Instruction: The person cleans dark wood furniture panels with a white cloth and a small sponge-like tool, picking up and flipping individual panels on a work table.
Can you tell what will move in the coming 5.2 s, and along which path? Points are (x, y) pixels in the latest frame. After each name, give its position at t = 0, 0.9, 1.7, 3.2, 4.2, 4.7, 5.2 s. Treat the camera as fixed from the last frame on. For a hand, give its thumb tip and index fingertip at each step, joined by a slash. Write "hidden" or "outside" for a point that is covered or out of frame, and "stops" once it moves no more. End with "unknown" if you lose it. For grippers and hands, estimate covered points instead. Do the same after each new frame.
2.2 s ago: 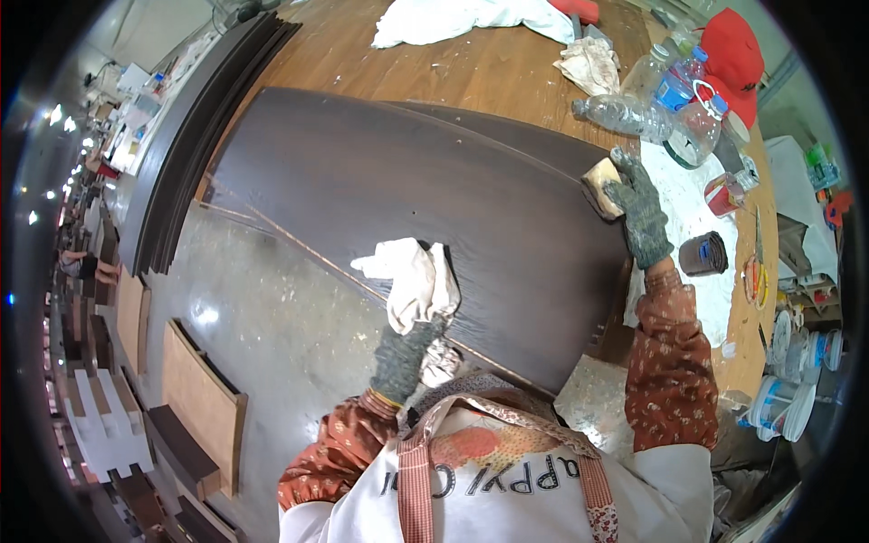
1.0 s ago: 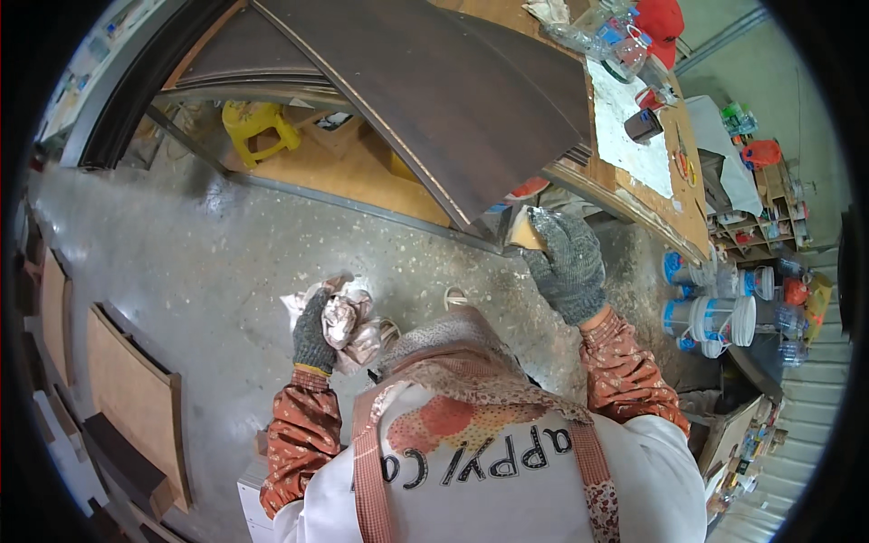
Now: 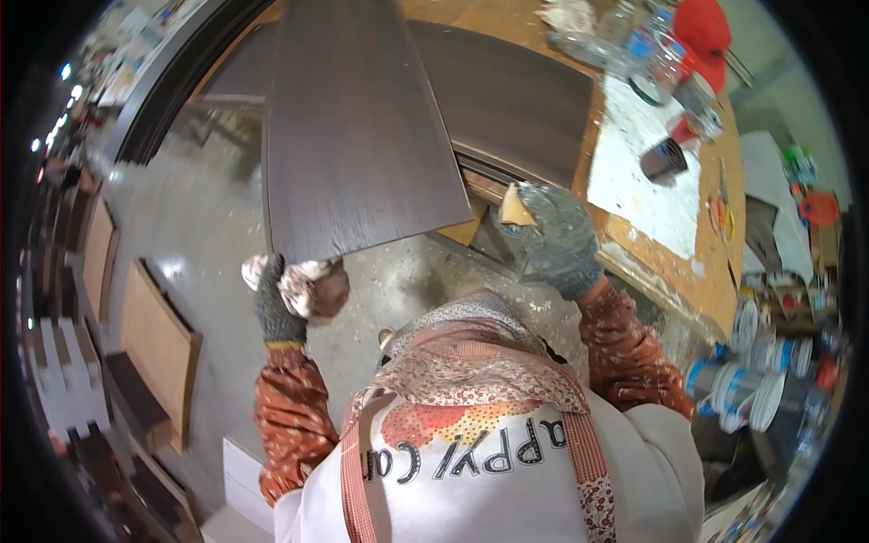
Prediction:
stained white cloth: (307, 286) (298, 302) (198, 274) (244, 149) (235, 149) (265, 91) (188, 121)
yellow sanding sponge: (516, 206) (410, 202) (210, 233) (278, 42) (401, 69) (455, 70) (441, 59)
dark wood panel: (350, 115) (287, 139) (242, 131) (310, 75) (324, 115) (354, 80) (358, 86)
left hand: (285, 273)/(279, 263) (275, 260)/(284, 251) (187, 234)/(199, 233) (245, 185)/(230, 167) (208, 177)/(215, 154) (247, 111)/(254, 91) (191, 154)/(191, 153)
right hand: (513, 236)/(513, 198) (419, 224)/(416, 184) (227, 234)/(204, 223) (276, 40)/(290, 24) (394, 69)/(421, 54) (450, 70)/(474, 62) (428, 62)/(457, 51)

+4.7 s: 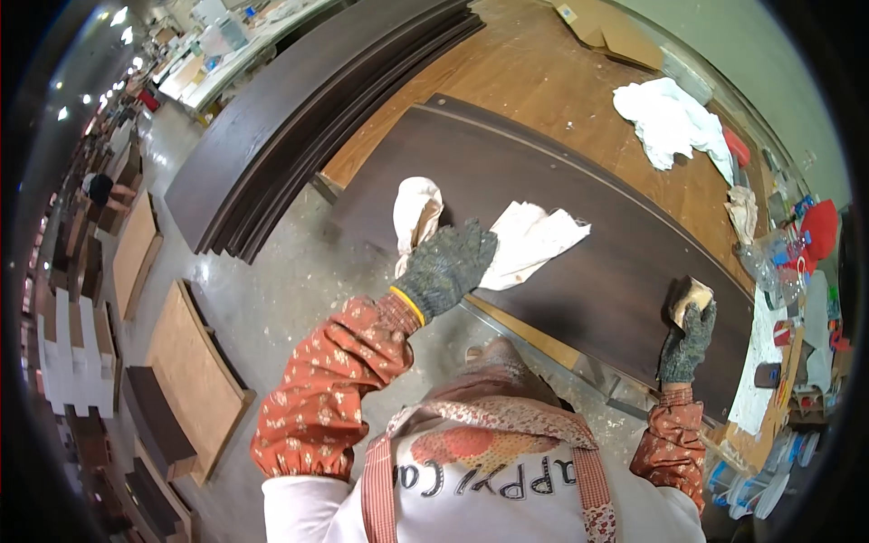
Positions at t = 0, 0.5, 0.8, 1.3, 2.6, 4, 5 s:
stained white cloth: (500, 244) (313, 194) (324, 315) (320, 364) (409, 205) (453, 190) (563, 291)
yellow sanding sponge: (691, 300) (694, 296) (421, 241) (397, 249) (581, 330) (712, 450) (716, 388)
dark wood panel: (570, 238) (549, 225) (549, 226) (549, 226) (593, 252) (623, 270) (593, 256)
left hand: (465, 261)/(481, 236) (317, 247)/(315, 241) (314, 321)/(313, 313) (316, 356)/(318, 345) (454, 282)/(461, 247) (471, 266)/(489, 246) (550, 349)/(582, 356)
right hand: (694, 308)/(703, 293) (689, 303)/(703, 287) (426, 261)/(435, 228) (403, 264)/(397, 234) (569, 341)/(594, 332) (703, 446)/(715, 444) (722, 391)/(728, 388)

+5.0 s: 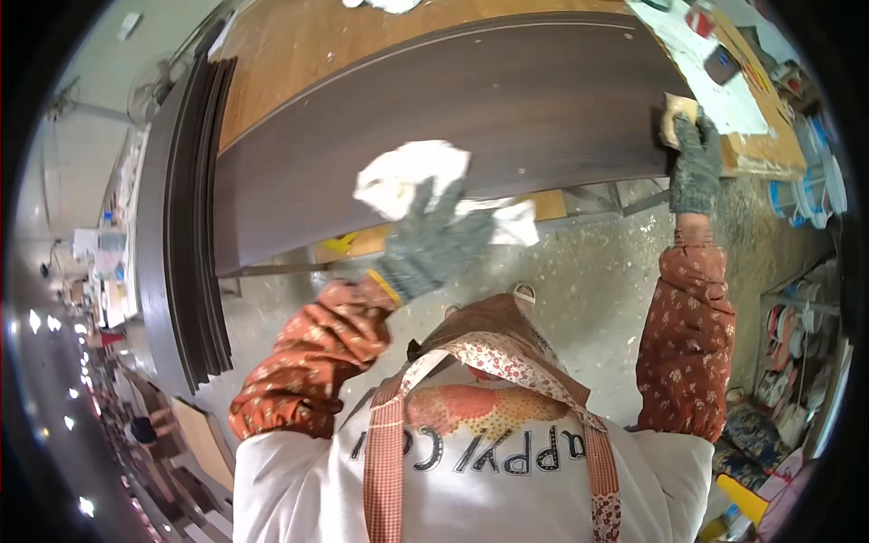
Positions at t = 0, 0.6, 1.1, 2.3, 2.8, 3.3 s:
stained white cloth: (421, 183) (218, 270) (295, 208) (633, 194) (309, 208) (615, 239)
yellow sanding sponge: (678, 119) (688, 106) (667, 99) (639, 89) (662, 57) (584, 13)
dark wood panel: (455, 122) (377, 153) (381, 145) (417, 136) (465, 127) (464, 138)
left hand: (466, 236)/(497, 215) (216, 293)/(196, 280) (315, 236)/(290, 214) (640, 229)/(626, 194) (320, 233)/(296, 240) (595, 243)/(581, 214)
right hand: (685, 116)/(692, 109) (690, 104)/(694, 104) (665, 94)/(668, 96) (652, 109)/(642, 98) (681, 53)/(663, 41) (588, 10)/outside

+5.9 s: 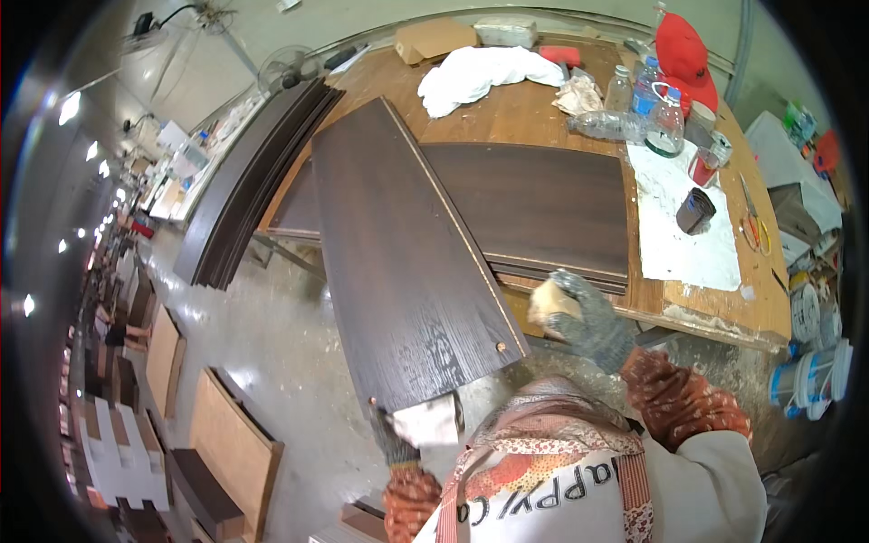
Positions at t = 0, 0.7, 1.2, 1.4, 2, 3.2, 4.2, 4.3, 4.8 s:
stained white cloth: (428, 421) (347, 496) (267, 492) (273, 456) (318, 401) (298, 296) (271, 225) (269, 230) (281, 268)
yellow sanding sponge: (550, 304) (554, 248) (558, 193) (533, 193) (360, 278) (404, 231) (552, 72) (508, 91) (506, 108)
dark wood panel: (394, 238) (338, 255) (371, 244) (378, 256) (324, 264) (371, 214) (416, 160) (414, 165) (423, 168)
left hand: (374, 406)/(378, 395) (276, 468)/(251, 451) (323, 483)/(297, 458) (320, 462)/(299, 434) (301, 382)/(282, 371) (364, 310)/(346, 268) (304, 267)/(315, 225) (301, 274)/(312, 231) (328, 290)/(322, 257)
right hand: (557, 324)/(557, 289) (565, 261)/(551, 217) (564, 196)/(558, 166) (534, 196)/(535, 166) (365, 288)/(355, 269) (412, 235)/(403, 222) (550, 81)/(549, 64) (520, 95)/(517, 72) (508, 103)/(517, 94)

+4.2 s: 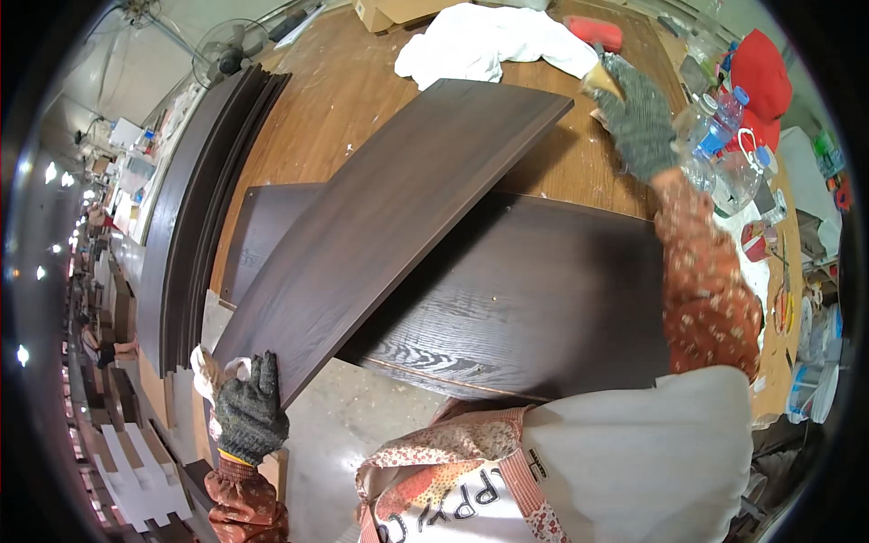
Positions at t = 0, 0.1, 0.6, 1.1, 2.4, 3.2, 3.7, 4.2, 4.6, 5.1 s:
stained white cloth: (215, 375) (214, 377) (245, 401) (457, 233) (221, 411) (314, 352) (266, 301) (203, 395) (226, 382) (178, 372)
yellow sanding sponge: (600, 83) (539, 131) (516, 127) (528, 116) (441, 188) (412, 212) (412, 207) (425, 211) (432, 205) (233, 167)
dark wood panel: (380, 217) (378, 220) (394, 250) (345, 291) (339, 241) (300, 330) (319, 300) (280, 335) (303, 326) (195, 338)
left hand: (272, 412)/(265, 358) (271, 416)/(264, 362) (305, 409)/(286, 368) (477, 270)/(467, 267) (251, 423)/(228, 398) (343, 400)/(329, 365) (280, 309)/(278, 307) (193, 384)/(203, 382) (228, 386)/(229, 380) (182, 378)/(165, 373)
right hand: (596, 97)/(596, 67) (559, 139)/(559, 97) (521, 124)/(531, 101) (538, 134)/(528, 110) (433, 191)/(447, 171) (410, 211)/(418, 194) (416, 209)/(426, 190) (429, 214)/(430, 186) (434, 206)/(447, 186) (225, 192)/(233, 119)

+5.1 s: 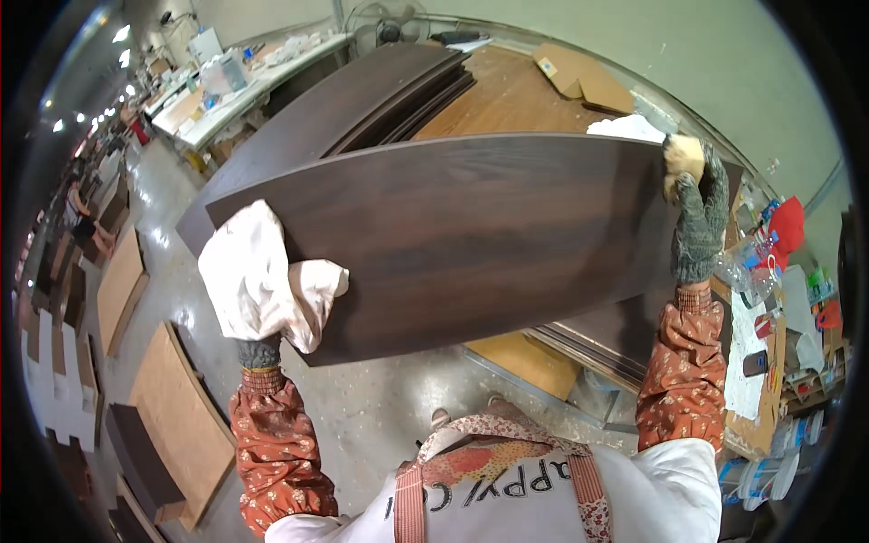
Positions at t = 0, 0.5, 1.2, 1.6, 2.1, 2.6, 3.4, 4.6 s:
stained white cloth: (265, 282) (296, 296) (309, 308) (291, 301) (277, 306) (615, 245) (610, 242) (541, 233)
yellow sanding sponge: (682, 163) (345, 214) (209, 239) (650, 202) (707, 156) (712, 146) (759, 224) (754, 305)
dark wood panel: (489, 238) (397, 268) (568, 232) (515, 255) (607, 251) (681, 236) (674, 243) (655, 231)
left hand: (264, 292)/(242, 272) (308, 272)/(294, 254) (289, 264)/(298, 250) (245, 285)/(265, 265) (277, 326)/(299, 298) (583, 239)/(614, 159) (601, 226)/(610, 170) (537, 210)/(535, 161)
right hand: (687, 173)/(699, 148) (387, 243)/(340, 199) (247, 296)/(222, 254) (667, 225)/(667, 189) (703, 162)/(718, 139) (711, 155)/(722, 133) (757, 239)/(767, 219) (752, 301)/(765, 297)

